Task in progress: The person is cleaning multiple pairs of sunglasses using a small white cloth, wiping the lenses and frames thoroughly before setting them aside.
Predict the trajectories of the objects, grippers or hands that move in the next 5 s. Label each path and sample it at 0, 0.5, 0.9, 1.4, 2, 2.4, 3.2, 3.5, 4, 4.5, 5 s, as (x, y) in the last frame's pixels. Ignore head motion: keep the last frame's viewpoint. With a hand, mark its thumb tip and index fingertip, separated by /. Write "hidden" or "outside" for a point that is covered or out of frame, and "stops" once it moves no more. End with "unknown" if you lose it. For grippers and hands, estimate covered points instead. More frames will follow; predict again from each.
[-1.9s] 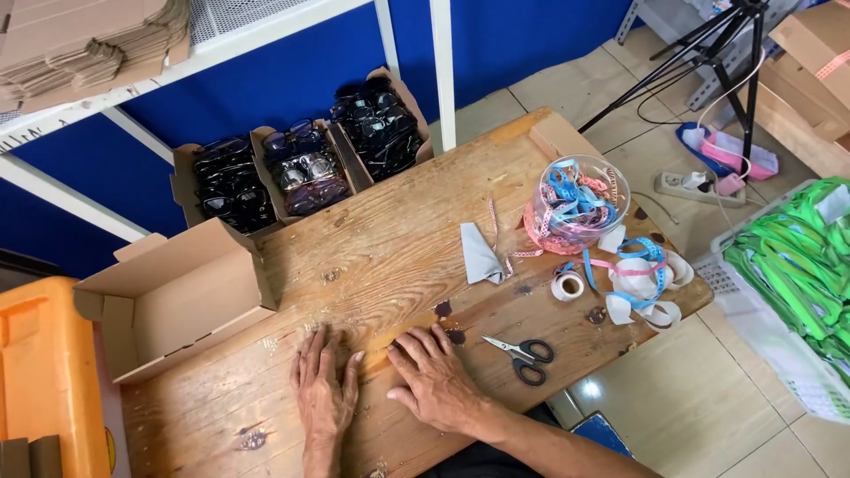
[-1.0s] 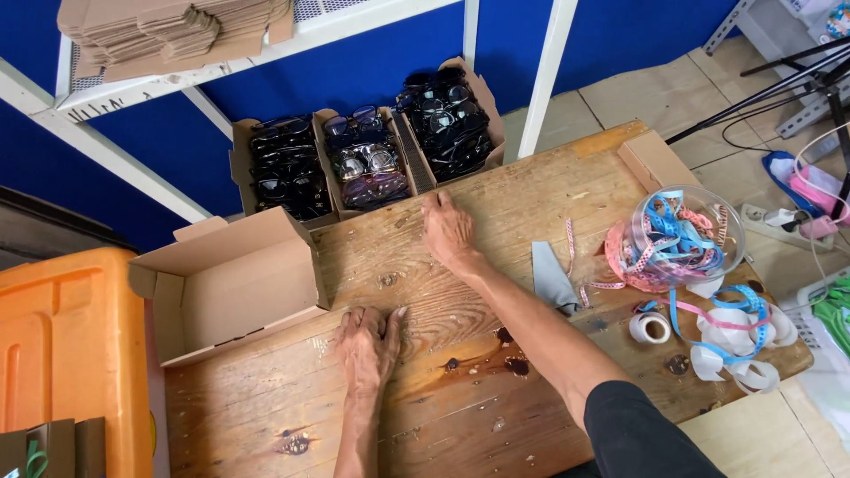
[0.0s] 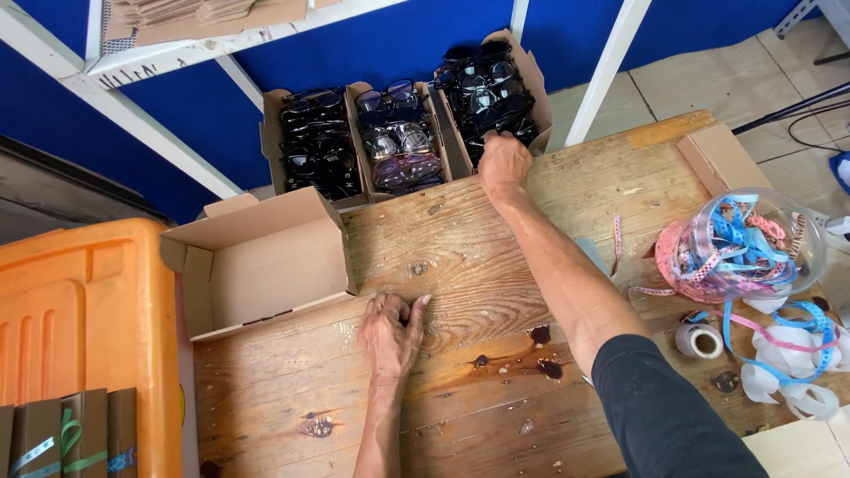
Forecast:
black-framed glasses: hidden (479, 210) (463, 308) (477, 355) (487, 371) (486, 369) (483, 369) (474, 365) (480, 370) (484, 382) (477, 389)
small white cleaning cloth: (591, 254) (591, 254) (591, 254) (591, 254) (563, 291) (525, 313) (507, 353) (470, 351) (494, 336) (468, 325) (468, 319)
pink patterned ribbon strip: (618, 266) (618, 266) (618, 266) (618, 266) (599, 327) (649, 317) (651, 301) stops
left hand: (426, 299)/(405, 320) (431, 311)/(413, 331) (428, 337)/(437, 343) (452, 366)/(458, 373) (463, 385)/(470, 394) (462, 384)/(467, 394) (458, 381)/(465, 390) (460, 384)/(465, 392) (463, 389)/(467, 397) (461, 385)/(465, 373) (468, 379)/(473, 378)
right hand: (485, 161)/(486, 147) (482, 228)/(476, 224) (469, 328)/(461, 324) (524, 361)/(518, 349) (614, 319)/(611, 318) (568, 337)/(565, 333) (538, 374)/(532, 383) (485, 353)/(486, 343) (515, 345)/(515, 345) (482, 355)/(497, 327) (472, 347)/(477, 331)

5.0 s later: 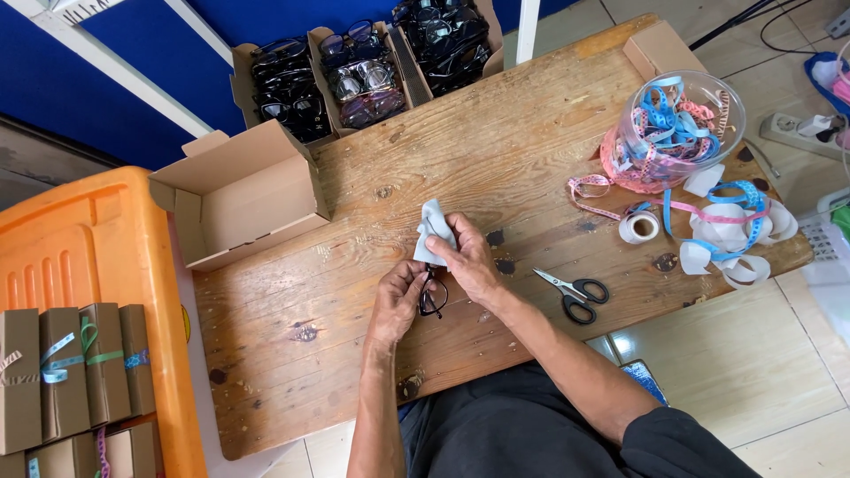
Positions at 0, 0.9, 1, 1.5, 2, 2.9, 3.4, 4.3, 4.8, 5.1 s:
black-framed glasses: (432, 279) (429, 279) (431, 279) (432, 282) (404, 247) (409, 248) (407, 255) (407, 250) (422, 262) (427, 275)
small white cleaning cloth: (433, 234) (437, 240) (441, 237) (427, 240) (407, 272) (418, 264) (416, 281) (418, 278) (453, 242) (416, 217)
left hand: (427, 274)/(431, 274) (419, 269)/(428, 274) (422, 270)/(430, 274) (422, 272)/(430, 276) (415, 264)/(415, 263) (411, 260)/(413, 260) (411, 265)/(408, 259) (408, 262)/(407, 261) (411, 266)/(414, 259) (422, 272)/(426, 268)
right hand: (420, 238)/(426, 227) (432, 252)/(440, 228) (433, 243)/(441, 225) (408, 261)/(445, 201) (412, 318)/(408, 277) (420, 263)/(428, 268) (416, 290)/(427, 272) (412, 279)/(427, 277) (468, 228)/(460, 252) (421, 241)/(414, 230)

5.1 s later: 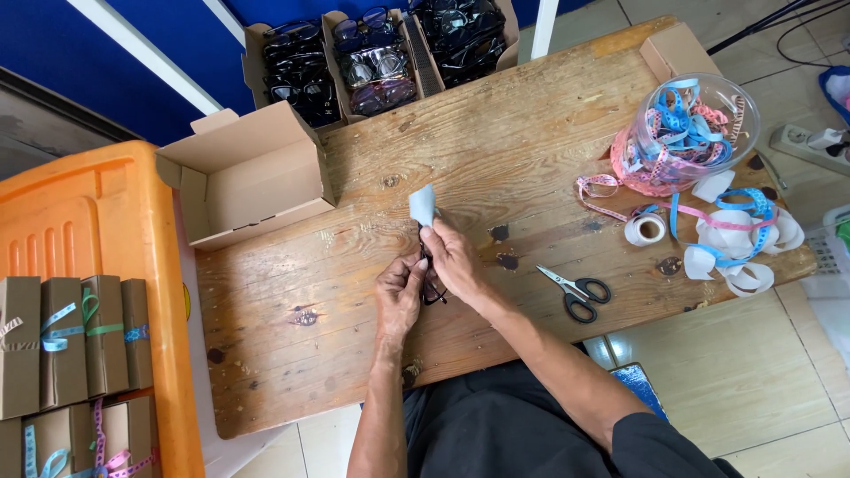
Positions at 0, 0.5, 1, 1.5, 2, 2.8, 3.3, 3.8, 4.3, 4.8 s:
black-framed glasses: (430, 266) (437, 254) (444, 258) (424, 267) (426, 266) (426, 278) (430, 284) (431, 284) (424, 284) (423, 281)
small white cleaning cloth: (422, 207) (474, 209) (456, 233) (450, 272) (461, 272) (515, 228) (445, 237) (444, 262) (485, 281) (502, 298)
left hand: (425, 263)/(429, 259) (436, 266)/(430, 256) (426, 262)/(427, 266) (422, 247)/(392, 232) (411, 256)/(387, 236) (424, 251)/(421, 233) (436, 260)/(440, 245) (433, 263)/(439, 247) (422, 257)/(429, 242) (422, 254)/(427, 240)
right hand: (427, 231)/(419, 220) (482, 214)/(464, 214) (461, 252)/(462, 245) (459, 287)/(466, 289) (469, 279)/(466, 289) (528, 240)/(504, 232) (440, 253)/(452, 248) (445, 259)/(448, 256) (487, 272)/(486, 266) (511, 297)/(506, 294)

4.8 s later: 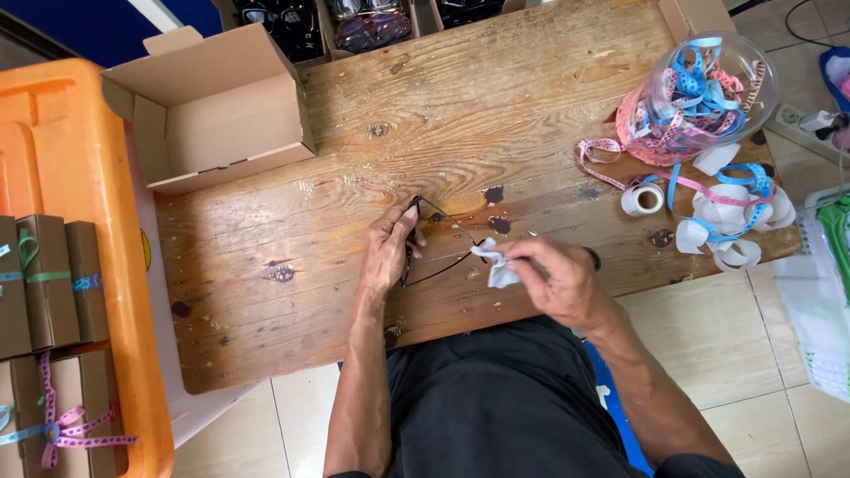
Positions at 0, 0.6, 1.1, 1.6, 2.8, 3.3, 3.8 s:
black-framed glasses: (412, 240) (409, 241) (407, 244) (417, 247) (410, 224) (403, 230) (381, 220)
small white cleaning cloth: (497, 263) (510, 282) (521, 298) (425, 212) (409, 221) (405, 237) (415, 245)
left hand: (412, 211)/(419, 197) (410, 213)/(419, 197) (400, 213)/(413, 197) (411, 218)/(427, 213) (397, 190)/(406, 174) (393, 196)/(400, 179) (350, 195)/(353, 177)
right hand: (507, 262)/(502, 258) (442, 283)/(438, 286) (518, 285)/(518, 276) (428, 194)/(425, 193) (416, 230)/(409, 232) (408, 234)/(404, 232) (417, 239)/(413, 237)

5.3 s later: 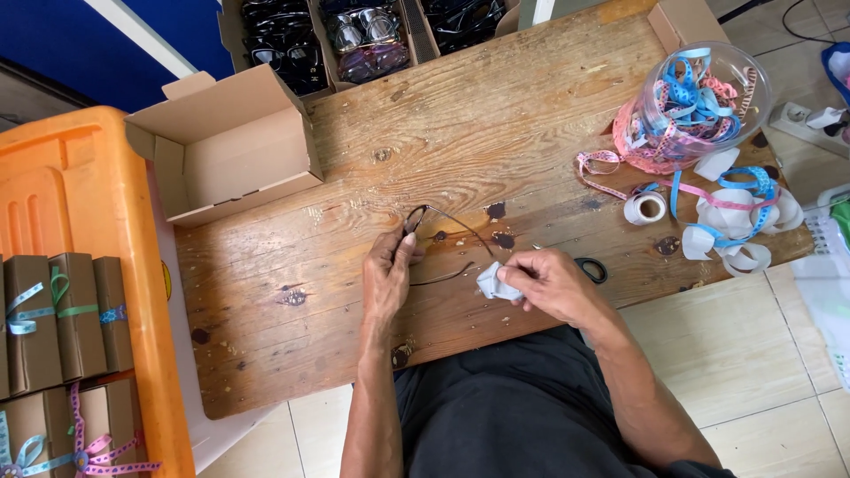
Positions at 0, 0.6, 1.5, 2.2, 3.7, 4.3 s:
black-framed glasses: (413, 239) (435, 254) (437, 255) (435, 257) (426, 244) (423, 245)
small white cleaning cloth: (497, 283) (442, 226) (441, 236) (439, 234) (437, 267) (414, 268)
left hand: (411, 235)/(413, 222) (430, 248)/(440, 234) (431, 251)/(439, 230) (430, 259)/(440, 239) (417, 233)/(434, 222) (373, 232)/(424, 221)
right hand: (505, 272)/(500, 287) (447, 224)/(470, 213) (437, 241)/(448, 222) (436, 232)/(445, 224) (439, 259)/(435, 259) (429, 274)/(416, 276)

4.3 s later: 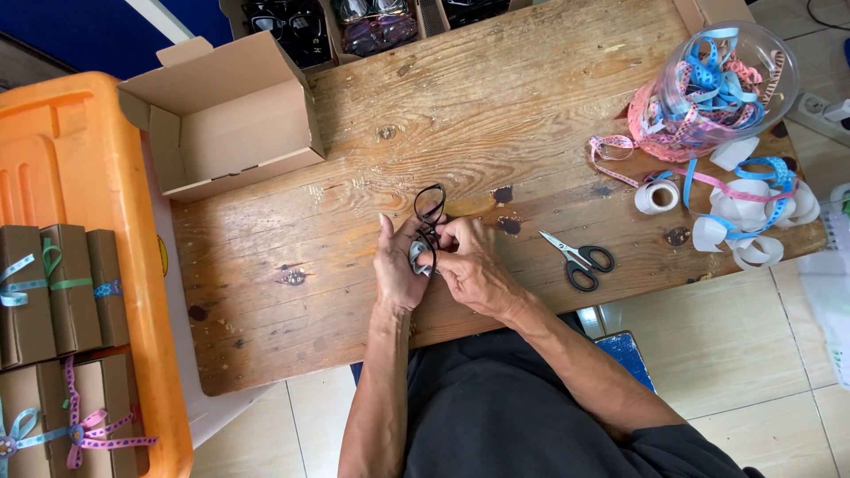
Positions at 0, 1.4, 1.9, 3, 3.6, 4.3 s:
black-framed glasses: (429, 230) (435, 229) (436, 236) (407, 222) (426, 228) (437, 233)
small white cleaning cloth: (420, 254) (450, 244) (447, 214) (435, 276) (445, 287) (441, 216)
left hand: (378, 215)/(431, 205) (422, 220)/(431, 211) (429, 226)/(438, 225) (388, 209)/(393, 199) (410, 215)/(413, 202) (432, 216)/(436, 200)
right hand: (435, 260)/(421, 261) (440, 234)/(445, 229) (446, 211)/(452, 208) (440, 264)/(445, 263) (442, 262)/(442, 255) (446, 214)/(452, 197)

